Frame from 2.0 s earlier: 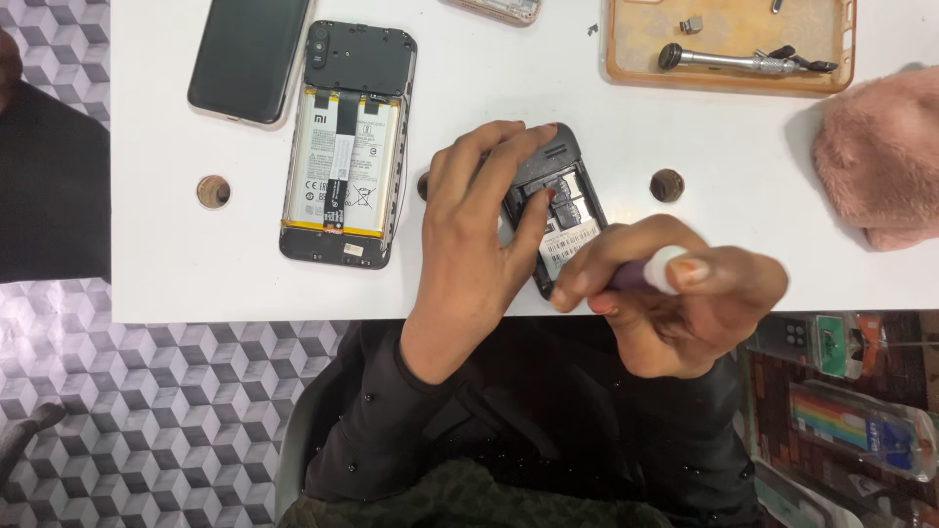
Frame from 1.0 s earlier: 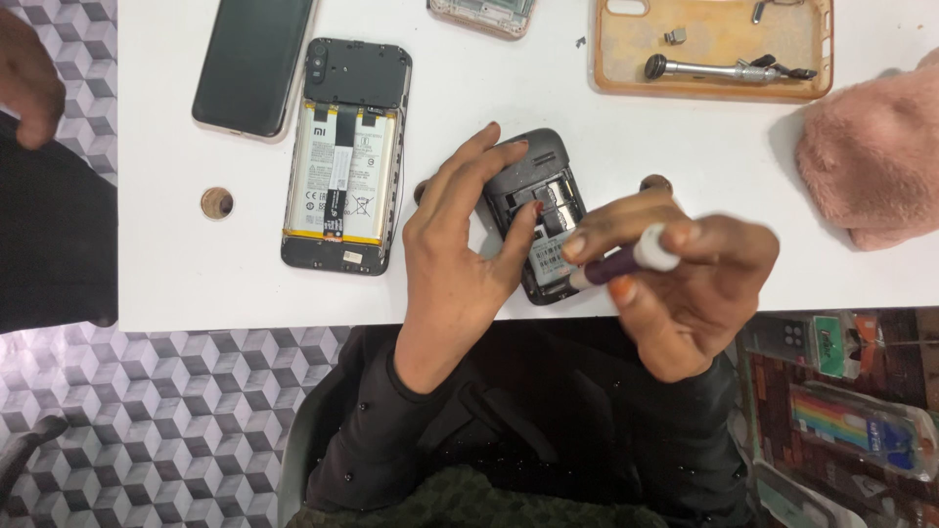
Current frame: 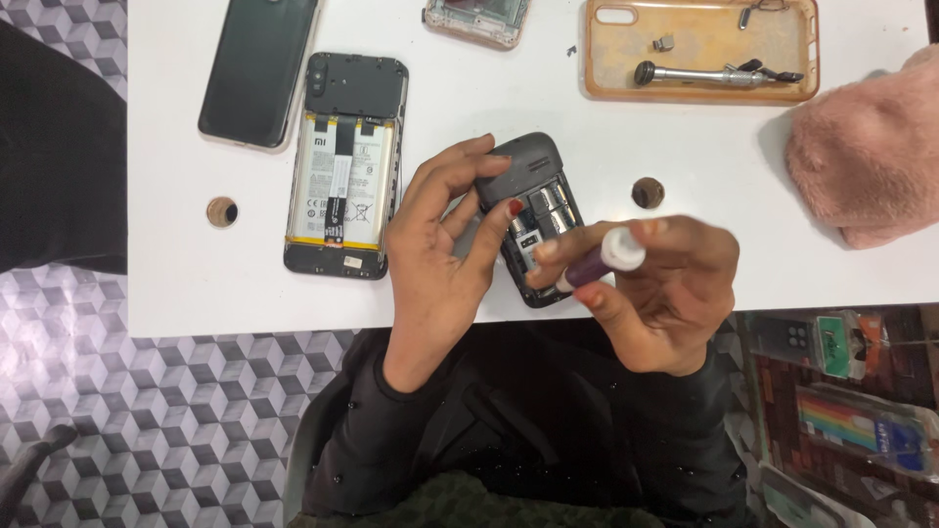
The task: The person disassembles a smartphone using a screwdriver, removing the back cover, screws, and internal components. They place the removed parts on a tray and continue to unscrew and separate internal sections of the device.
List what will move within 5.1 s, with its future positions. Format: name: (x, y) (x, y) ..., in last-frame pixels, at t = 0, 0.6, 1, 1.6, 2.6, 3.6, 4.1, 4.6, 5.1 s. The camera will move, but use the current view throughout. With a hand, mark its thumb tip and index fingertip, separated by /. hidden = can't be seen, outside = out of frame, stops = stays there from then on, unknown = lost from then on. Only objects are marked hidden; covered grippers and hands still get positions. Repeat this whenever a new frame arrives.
purple screwdriver with white cap: (593, 264) (676, 167) (615, 166) (618, 182) (760, 149) (681, 151) (688, 144) (689, 151) (684, 141)
black feature phone back housing: (534, 217) (536, 220) (530, 217) (534, 218) (640, 143) (616, 165) (621, 132) (605, 141) (578, 145)
feature phone body with blue circuit board: (540, 223) (541, 228) (535, 234) (543, 239) (552, 238) (539, 242) (543, 248) (528, 234) (533, 232)
left hand: (510, 204)/(503, 164) (508, 209)/(504, 163) (498, 202)/(482, 166) (498, 199)/(472, 188) (562, 239)/(569, 178) (522, 215)/(536, 172) (536, 220)/(535, 201) (498, 211)/(506, 191) (592, 279)/(549, 165)
right hand: (588, 288)/(640, 221) (645, 207)/(654, 162) (526, 246)/(555, 153) (571, 239)/(584, 151) (688, 182)/(699, 150) (622, 199)/(633, 170) (630, 190)/(640, 151) (646, 181)/(656, 121) (630, 177)/(638, 128)

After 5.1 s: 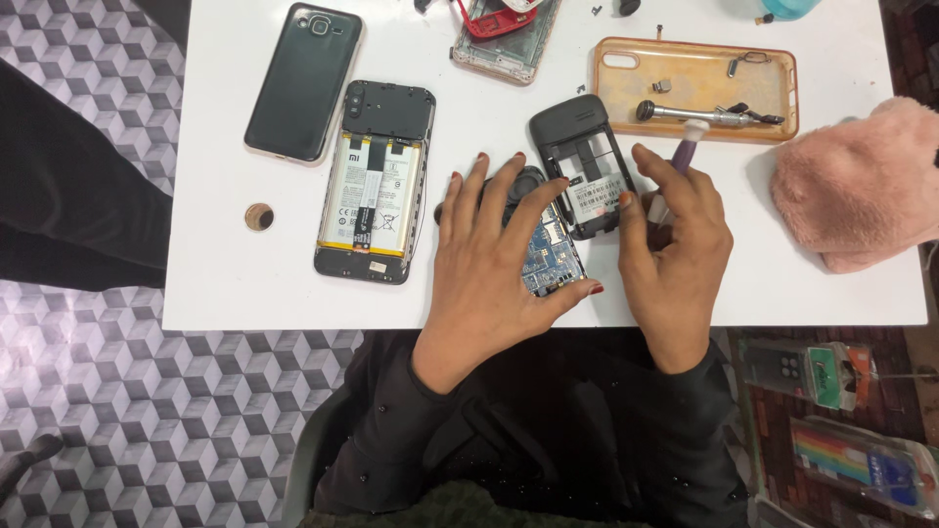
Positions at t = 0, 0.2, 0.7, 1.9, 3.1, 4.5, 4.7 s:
purple screwdriver with white cap: (679, 164) (689, 166) (686, 164) (643, 241) (782, 235) (694, 262) (702, 257)
black feature phone back housing: (584, 166) (582, 165) (583, 165) (533, 236) (686, 199) (684, 191) (684, 191)
feature phone body with blue circuit board: (543, 242) (543, 242) (543, 243) (536, 248) (686, 199) stops
opened Mi smartphone with white battery: (376, 180) (376, 180) (376, 180) (376, 180) (382, 182) (519, 222) (521, 219)
left hand: (596, 287)/(558, 183) (592, 286)/(566, 190) (594, 279)/(562, 183) (470, 235)/(494, 158) (468, 227)/(433, 194) (530, 296)/(562, 270) (536, 288)/(557, 269)
right hand: (631, 195)/(638, 152) (631, 200)/(656, 140) (659, 219)/(654, 155) (584, 261)/(587, 236) (642, 253)/(721, 220) (662, 270)/(759, 235) (671, 265)/(786, 236)

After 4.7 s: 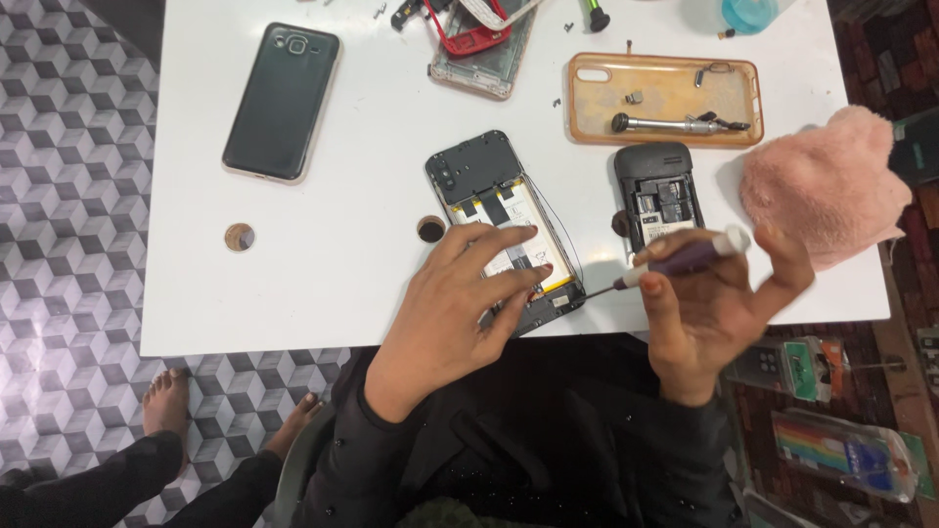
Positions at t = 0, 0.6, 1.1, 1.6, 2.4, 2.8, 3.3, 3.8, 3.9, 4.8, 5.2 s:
purple screwdriver with white cap: (678, 263) (677, 269) (676, 274) (663, 269) (645, 273) (652, 285) (638, 282) (640, 288) (638, 284) (643, 282) (650, 269)
left hand: (521, 298)/(541, 279) (515, 298)/(538, 278) (518, 300)/(539, 279) (516, 302)/(539, 281) (530, 311)/(535, 276) (532, 307)/(536, 276) (540, 367)/(535, 323) (231, 309)/(284, 306) (216, 273)/(294, 289) (310, 347)/(402, 305) (532, 283)/(547, 248)
right hand: (649, 271)/(754, 240) (640, 275)/(741, 258) (627, 279)/(734, 262) (619, 282)/(717, 243) (612, 292)/(689, 250) (621, 295)/(700, 261) (637, 298)/(674, 265) (614, 303)/(690, 274) (611, 300)/(681, 270) (611, 299)/(691, 264) (623, 289)/(688, 245)

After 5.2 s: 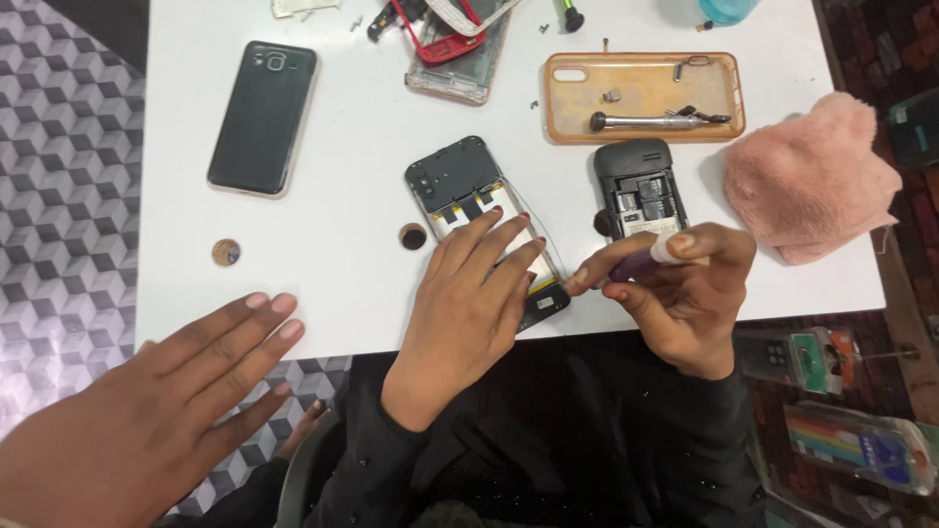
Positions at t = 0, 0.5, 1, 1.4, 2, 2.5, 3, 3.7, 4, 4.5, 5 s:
purple screwdriver with white cap: (634, 264) (623, 261) (621, 271) (613, 274) (630, 271) (632, 268) (606, 282) (625, 266) (614, 266) (599, 274) (611, 257)
right hand: (609, 286)/(670, 239) (614, 280)/(665, 225) (604, 290)/(661, 239) (607, 300)/(656, 252) (634, 293)/(686, 250) (626, 297)/(685, 244) (582, 304)/(642, 255) (628, 280)/(682, 244) (589, 289)/(656, 232) (591, 297)/(641, 254) (593, 279)/(651, 234)

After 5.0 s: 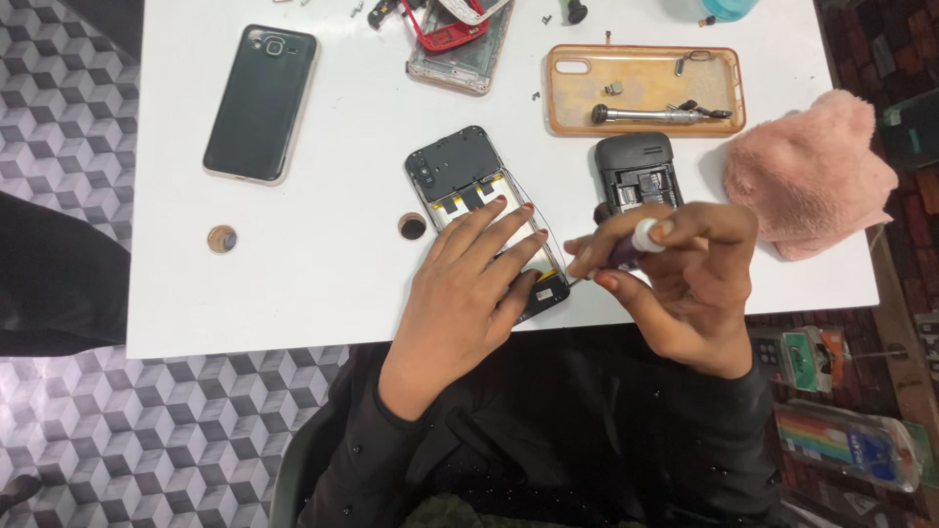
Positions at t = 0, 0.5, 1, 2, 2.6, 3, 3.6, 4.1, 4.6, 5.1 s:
purple screwdriver with white cap: (619, 252) (645, 241) (706, 244) (594, 224) (677, 126) (661, 116) (640, 180) (673, 186) (660, 202) (675, 201)
black feature phone back housing: (640, 179) (640, 179) (640, 179) (546, 160) (511, 112) stops
feature phone body with blue circuit board: (643, 188) (643, 188) (643, 188) (547, 160) (511, 112) stops
orange translucent phone case: (644, 91) (644, 91) (644, 91) (644, 91) (644, 91) (636, 69) (622, 149) (626, 167) stops
silver metal screwdriver: (654, 114) (654, 114) (654, 114) (654, 114) (654, 114) (608, 95) (599, 152) (609, 179) (638, 167) (642, 154)
right hand: (600, 275)/(662, 228) (617, 261)/(703, 214) (635, 269)/(711, 204) (569, 235)/(575, 171) (657, 137)/(673, 103) (665, 122)/(675, 109) (624, 192)/(637, 201) (649, 191)/(641, 158) (652, 212)/(648, 182) (669, 209)/(667, 184)

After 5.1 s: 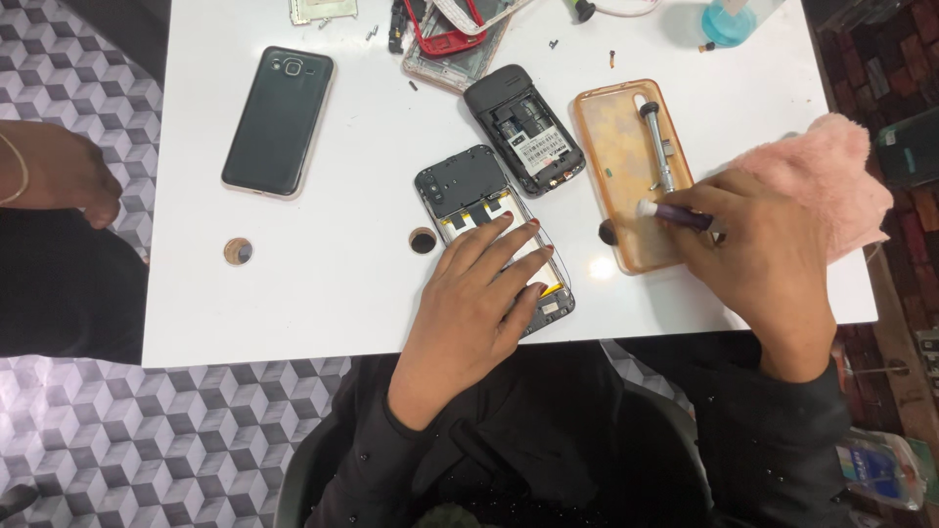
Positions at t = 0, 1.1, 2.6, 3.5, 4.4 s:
purple screwdriver with white cap: (679, 216) (629, 314) (667, 377) (746, 345) (659, 307)
orange translucent phone case: (634, 173) (636, 199) (619, 261) (602, 225) (602, 225)
left hand: (536, 291)/(548, 252) (542, 297)/(553, 257) (523, 316)/(545, 279) (534, 312)/(545, 267) (543, 329)/(549, 283)
right hand: (674, 224)/(672, 199) (625, 315)/(622, 266) (689, 373)/(666, 338) (698, 358)/(701, 310) (605, 297)/(690, 266)

